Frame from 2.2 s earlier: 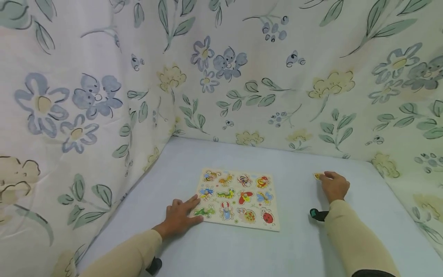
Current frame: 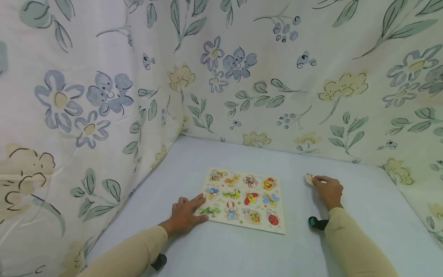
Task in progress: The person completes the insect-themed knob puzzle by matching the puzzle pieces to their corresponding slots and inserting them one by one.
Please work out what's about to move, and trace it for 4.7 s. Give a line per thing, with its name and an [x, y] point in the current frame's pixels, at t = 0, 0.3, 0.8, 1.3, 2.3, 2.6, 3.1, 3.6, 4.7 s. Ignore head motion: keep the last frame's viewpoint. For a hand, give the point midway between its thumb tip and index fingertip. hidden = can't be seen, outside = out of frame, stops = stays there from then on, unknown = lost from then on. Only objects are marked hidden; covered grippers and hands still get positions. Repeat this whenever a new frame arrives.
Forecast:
snail puzzle piece: [310, 179] [308, 177] [297, 180] [280, 188] [253, 208] [250, 211] [249, 215] [248, 215] [253, 216]
right hand: [316, 179] [312, 176] [302, 181] [286, 191] [256, 208] [253, 211] [252, 217] [250, 217] [298, 193]

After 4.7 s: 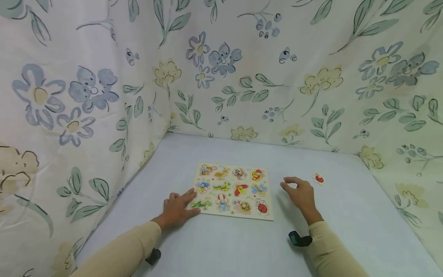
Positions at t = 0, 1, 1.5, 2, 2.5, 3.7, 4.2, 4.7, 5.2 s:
red ladybug puzzle piece: [318, 178] [318, 178] [318, 177] [317, 177] [313, 174] [285, 186] [270, 194] [261, 202] [260, 206]
right hand: [284, 183] [325, 169] [324, 173] [321, 177] [319, 173] [290, 187] [273, 193] [264, 200] [261, 205]

